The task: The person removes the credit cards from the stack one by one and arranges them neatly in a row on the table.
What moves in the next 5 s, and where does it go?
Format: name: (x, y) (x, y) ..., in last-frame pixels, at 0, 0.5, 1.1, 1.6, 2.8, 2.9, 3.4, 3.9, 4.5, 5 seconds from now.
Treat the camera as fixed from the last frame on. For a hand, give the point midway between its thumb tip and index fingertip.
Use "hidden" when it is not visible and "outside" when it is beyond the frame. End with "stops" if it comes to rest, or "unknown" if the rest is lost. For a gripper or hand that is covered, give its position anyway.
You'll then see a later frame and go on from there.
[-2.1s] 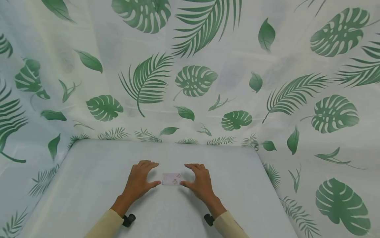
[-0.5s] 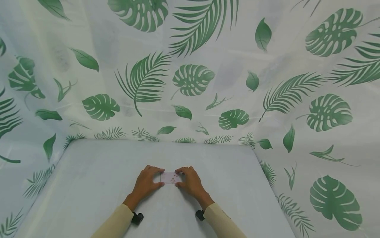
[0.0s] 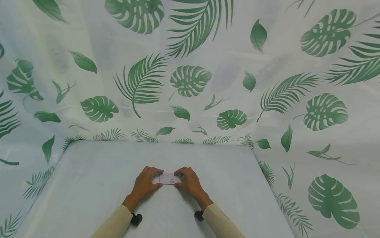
pale pink floral card: (169, 178) (168, 178) (167, 179) (164, 180) (154, 187) (153, 187) (151, 188) (146, 190) (141, 192) (137, 194)
left hand: (170, 177) (170, 177) (169, 179) (166, 180) (156, 187) (155, 188) (153, 189) (148, 190) (143, 192) (139, 194)
right hand: (181, 178) (181, 178) (178, 179) (177, 179) (168, 187) (167, 187) (165, 188) (160, 190) (155, 192) (150, 194)

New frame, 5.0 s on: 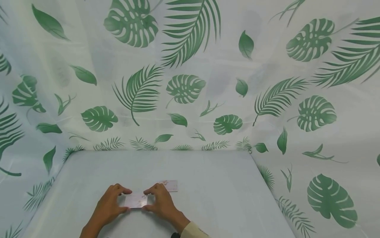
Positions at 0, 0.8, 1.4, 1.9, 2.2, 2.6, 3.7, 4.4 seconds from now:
pale pink floral card: (136, 200) (128, 204) (121, 206) (118, 208) (116, 209) (114, 210) (110, 211) (110, 210)
left hand: (138, 201) (130, 205) (123, 206) (120, 207) (118, 208) (116, 210) (111, 211) (112, 209)
right hand: (150, 200) (142, 204) (135, 205) (132, 207) (130, 208) (127, 210) stops

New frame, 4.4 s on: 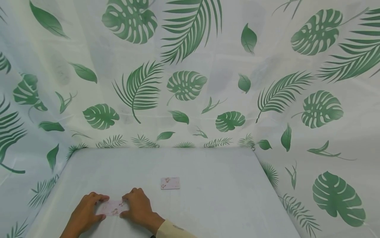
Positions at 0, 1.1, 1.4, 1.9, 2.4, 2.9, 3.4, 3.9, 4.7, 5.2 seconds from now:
left hand: (115, 207) (148, 193) (155, 192) (162, 189) (167, 185) (169, 183) stops
right hand: (128, 205) (162, 190) (169, 187) (176, 185) (181, 183) stops

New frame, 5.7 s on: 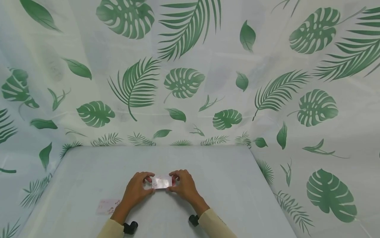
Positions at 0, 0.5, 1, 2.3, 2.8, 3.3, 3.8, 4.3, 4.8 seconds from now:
pale pink floral card: (162, 182) (160, 183) (158, 185) (150, 192) (148, 195) (145, 198) (141, 200) (139, 202) (136, 203)
left hand: (161, 182) (159, 183) (157, 185) (149, 192) (147, 195) (144, 198) (141, 200) (138, 202) (136, 204)
right hand: (175, 182) (173, 183) (172, 185) (164, 191) (162, 195) (160, 197) (157, 199) (154, 201) (153, 203)

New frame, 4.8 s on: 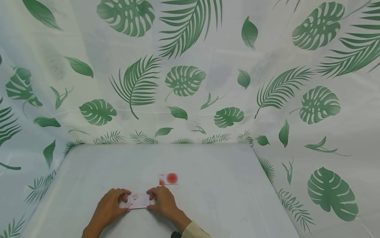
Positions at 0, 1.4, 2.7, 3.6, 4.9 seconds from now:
left hand: (138, 201) (137, 202) (146, 192) (154, 185) (166, 179)
right hand: (154, 200) (154, 201) (161, 192) (170, 188) (180, 180)

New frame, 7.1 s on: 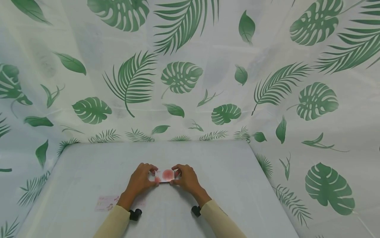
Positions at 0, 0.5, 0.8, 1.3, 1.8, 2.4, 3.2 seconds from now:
white card with red circles: (164, 175) (163, 176) (163, 176) (162, 178) (160, 181) (160, 186) (160, 192)
left hand: (165, 176) (163, 176) (162, 176) (161, 179) (160, 182) (160, 186) (160, 193)
right hand: (177, 175) (176, 175) (175, 175) (175, 178) (174, 181) (174, 185) (174, 192)

